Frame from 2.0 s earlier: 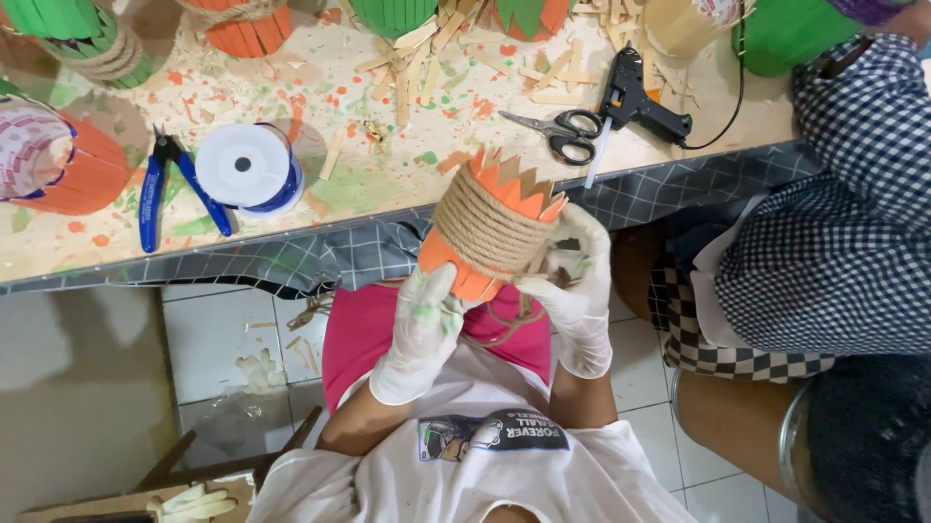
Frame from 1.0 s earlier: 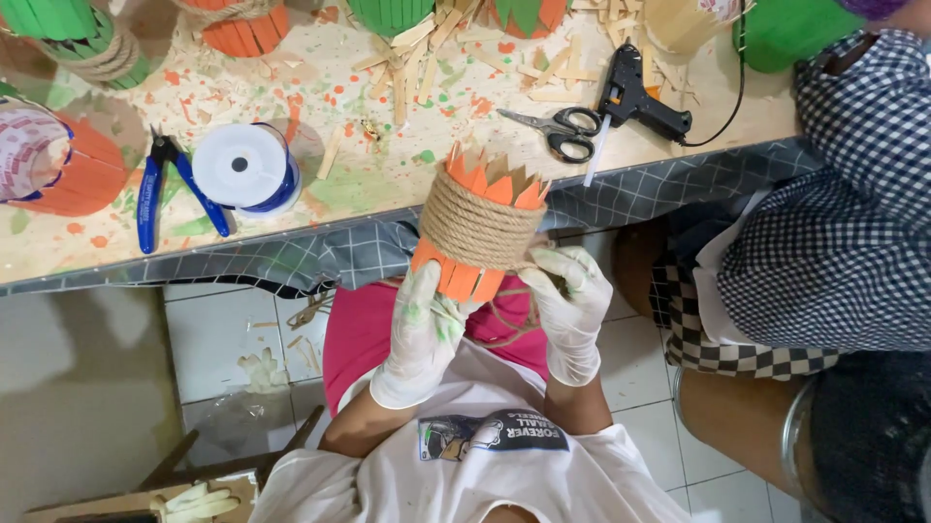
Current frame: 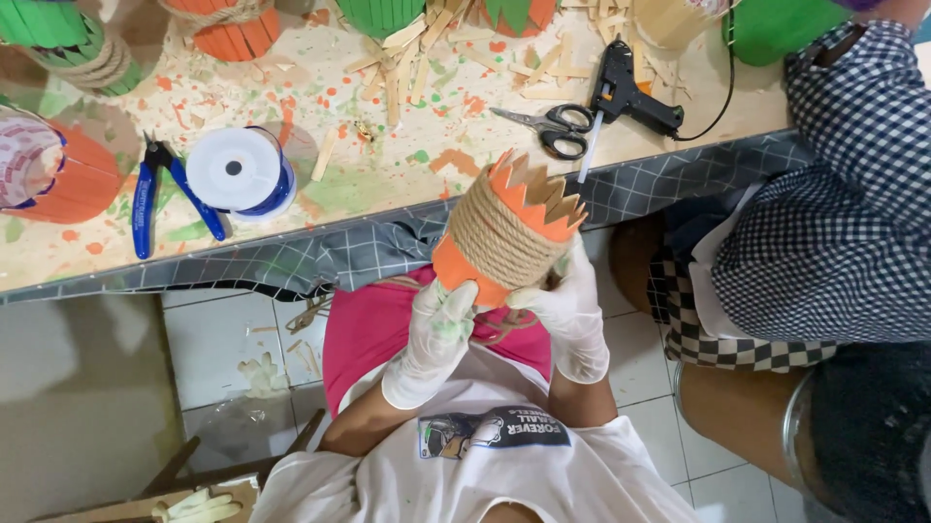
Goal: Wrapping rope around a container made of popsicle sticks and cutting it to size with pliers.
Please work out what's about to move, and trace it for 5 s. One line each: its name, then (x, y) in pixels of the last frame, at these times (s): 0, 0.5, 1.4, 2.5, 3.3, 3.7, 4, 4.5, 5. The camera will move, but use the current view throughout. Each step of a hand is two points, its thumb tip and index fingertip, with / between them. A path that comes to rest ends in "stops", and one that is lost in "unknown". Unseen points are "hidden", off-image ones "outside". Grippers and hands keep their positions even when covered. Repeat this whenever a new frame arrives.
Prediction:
orange popsicle stick container: (508, 232) (495, 231) (511, 236) (494, 232) (494, 234) (487, 237) (491, 219) (345, 94) (385, 150)
jute rope: (506, 237) (495, 234) (507, 242) (494, 237) (493, 238) (487, 237) (489, 221) (347, 84) (388, 145)
left hand: (479, 273)/(485, 271) (443, 253)/(461, 249) (468, 268)/(470, 235) (445, 257)/(472, 242) (492, 296)/(482, 271) (448, 265)/(460, 246) (447, 253)/(460, 245) (251, 167)/(301, 112) (334, 216)/(351, 166)
right hand: (503, 298)/(549, 209) (514, 285)/(568, 220) (508, 287)/(537, 234) (509, 288)/(572, 241) (491, 286)/(530, 215) (504, 283)/(556, 239) (507, 281)/(527, 269) (591, 295)/(592, 301) (710, 291)/(705, 303)

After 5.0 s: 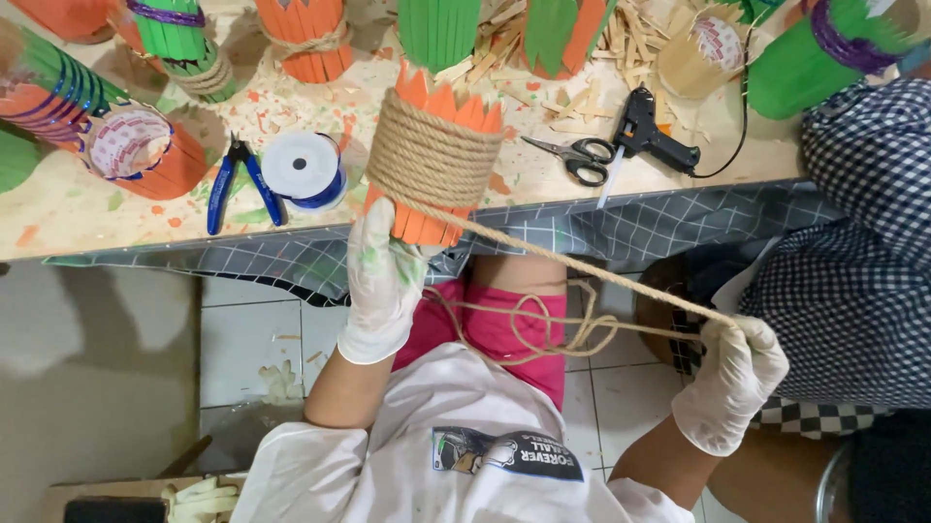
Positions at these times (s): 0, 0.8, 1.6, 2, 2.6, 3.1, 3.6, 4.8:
orange popsicle stick container: (433, 157) (487, 232) (527, 349) (504, 291) (486, 254) (496, 252) (492, 245) (515, 376)
jute rope: (435, 157) (484, 246) (540, 352) (523, 284) (489, 253) (496, 256) (494, 251) (525, 387)
left hand: (384, 207)/(403, 170) (422, 293)/(452, 277) (469, 365)/(484, 366) (492, 337)/(497, 331) (487, 321)/(480, 311) (472, 313)/(471, 293) (459, 286)/(472, 286) (476, 385)/(463, 384)
right hand: (727, 321)/(721, 331) (641, 270)/(637, 278) (637, 217)/(637, 226) (635, 310)/(643, 311) (538, 359)/(542, 354) (517, 320)/(522, 314) (512, 309)/(518, 300) (513, 311)/(519, 311)

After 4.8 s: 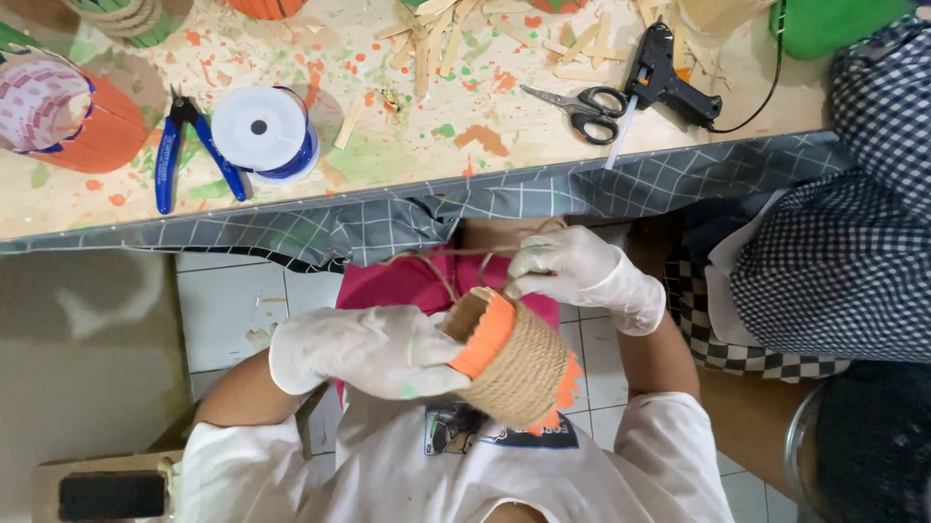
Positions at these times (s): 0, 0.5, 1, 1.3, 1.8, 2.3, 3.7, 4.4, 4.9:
orange popsicle stick container: (512, 359) (471, 284) (450, 302) (401, 312) (369, 256) (394, 265) (367, 243) (253, 255) (133, 153)
jute rope: (522, 370) (484, 253) (470, 283) (418, 287) (375, 251) (398, 266) (362, 254) (271, 267) (143, 163)
left hand: (471, 371)/(457, 368) (464, 335)/(476, 315) (457, 352)/(454, 318) (418, 352)/(395, 317) (392, 304)/(380, 300) (377, 309)/(383, 301) (381, 306)/(357, 284) (218, 299)/(234, 270) (141, 273)/(147, 191)
right hand: (508, 289)/(514, 288) (504, 272)/(504, 263) (496, 300)/(494, 291) (478, 312)/(453, 301) (430, 324)/(427, 333) (416, 328)/(426, 343) (472, 330)/(480, 334) (507, 292)/(515, 286) (753, 337)/(778, 333)

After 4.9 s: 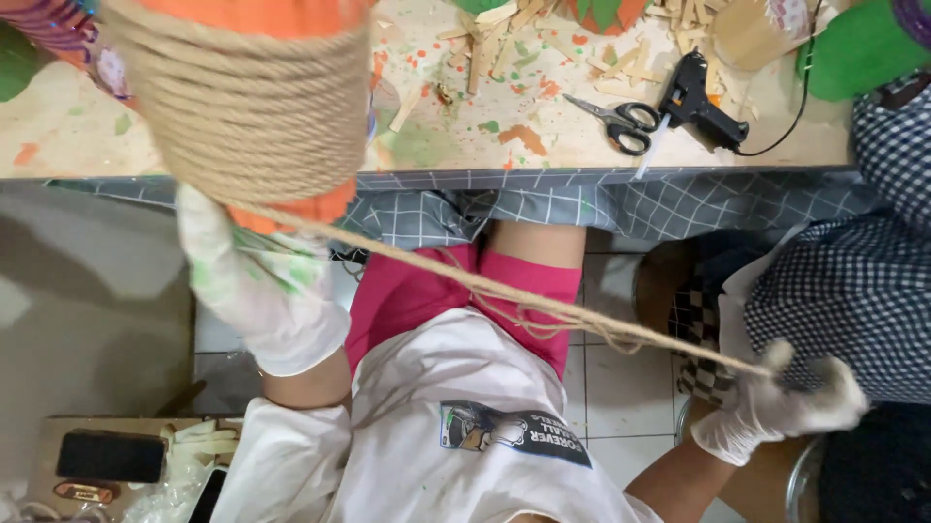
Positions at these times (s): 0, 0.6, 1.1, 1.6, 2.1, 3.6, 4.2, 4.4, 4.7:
orange popsicle stick container: (244, 94) (485, 185) (518, 212) (534, 190) (511, 184) (529, 201) (510, 190) (510, 187) (523, 205)
jute rope: (244, 109) (482, 191) (510, 222) (530, 197) (509, 190) (527, 208) (508, 192) (508, 192) (518, 211)
left hand: (235, 193)/(243, 133) (438, 253)/(431, 218) (429, 225)/(457, 213) (504, 266)/(510, 230) (455, 237)/(467, 214) (452, 220)/(476, 212) (491, 236)/(486, 225) (469, 226)/(472, 213) (452, 219)/(473, 204)
right hand: (766, 352)/(790, 353) (516, 279)/(517, 269) (505, 266)/(534, 248) (507, 253)/(548, 194) (509, 258)/(579, 173) (537, 280)/(585, 163) (519, 257)/(575, 170) (528, 260)/(576, 187) (516, 290)/(560, 189)

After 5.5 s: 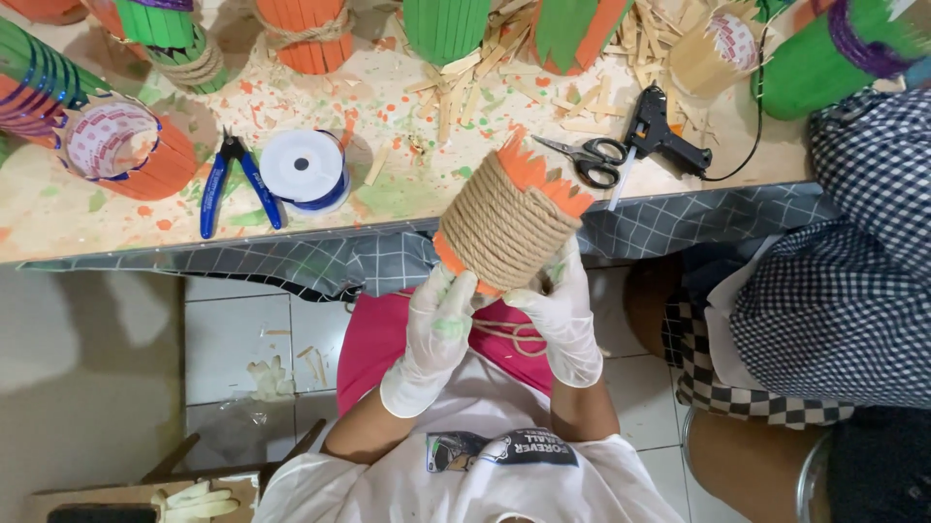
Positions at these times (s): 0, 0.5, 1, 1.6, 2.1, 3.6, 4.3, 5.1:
orange popsicle stick container: (511, 218) (524, 227) (512, 214) (473, 201) (513, 221) (521, 225) (517, 233) (520, 216)
jute rope: (508, 225) (518, 235) (508, 221) (473, 205) (508, 231) (517, 232) (515, 238) (516, 224)
left hand: (474, 270)/(482, 250) (446, 253)/(466, 242) (460, 253)/(474, 240) (424, 254)/(436, 236) (431, 242)/(461, 228) (471, 262)/(476, 244) (480, 281)/(469, 285) (452, 251)/(457, 247)
right hand: (499, 298)/(559, 204) (501, 294)/(548, 202) (507, 291)/(544, 213) (519, 269)/(541, 272) (516, 298)/(552, 198) (519, 305)/(540, 239) (522, 300)/(539, 233) (513, 298)/(548, 209)

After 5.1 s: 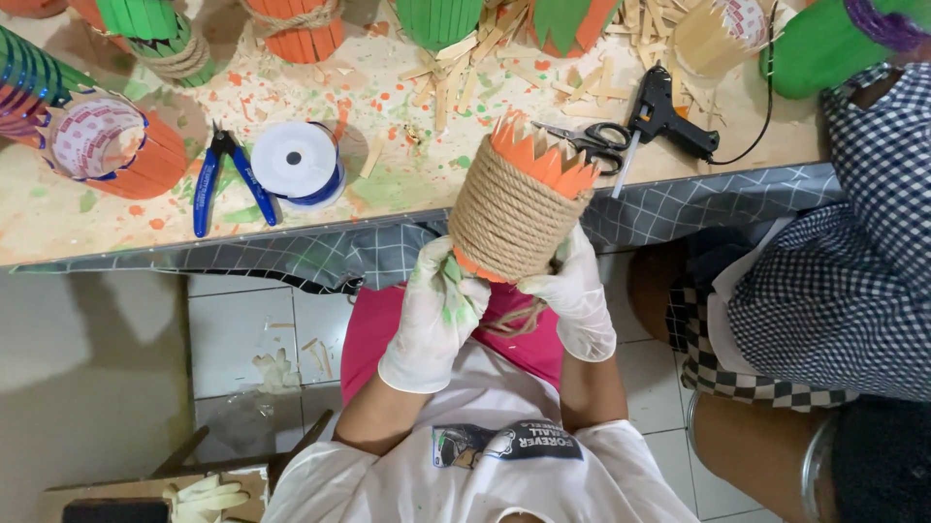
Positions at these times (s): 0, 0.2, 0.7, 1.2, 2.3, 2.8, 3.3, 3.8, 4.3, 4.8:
orange popsicle stick container: (519, 203) (520, 200) (499, 208) (517, 215) (504, 220) (498, 209) (480, 204) (505, 222) (499, 201) (481, 187)
jute rope: (515, 212) (517, 210) (497, 218) (515, 223) (501, 228) (497, 216) (477, 209) (499, 235) (497, 209) (478, 197)
left hand: (450, 241)/(454, 237) (448, 253)/(466, 245) (438, 240)/(462, 216) (447, 232)/(476, 221) (435, 239)/(468, 224) (475, 264)/(466, 266) (397, 221)/(433, 204) (432, 241)/(453, 219) (430, 260)/(473, 225) (418, 239)/(433, 230)
right hand: (513, 288)/(548, 196) (506, 281)/(552, 197) (522, 285)/(565, 204) (529, 298)/(559, 188) (530, 302)/(573, 184) (501, 285)/(542, 183) (524, 294)/(530, 276) (526, 296)/(553, 201) (519, 281)/(545, 198) (520, 297)/(543, 224)

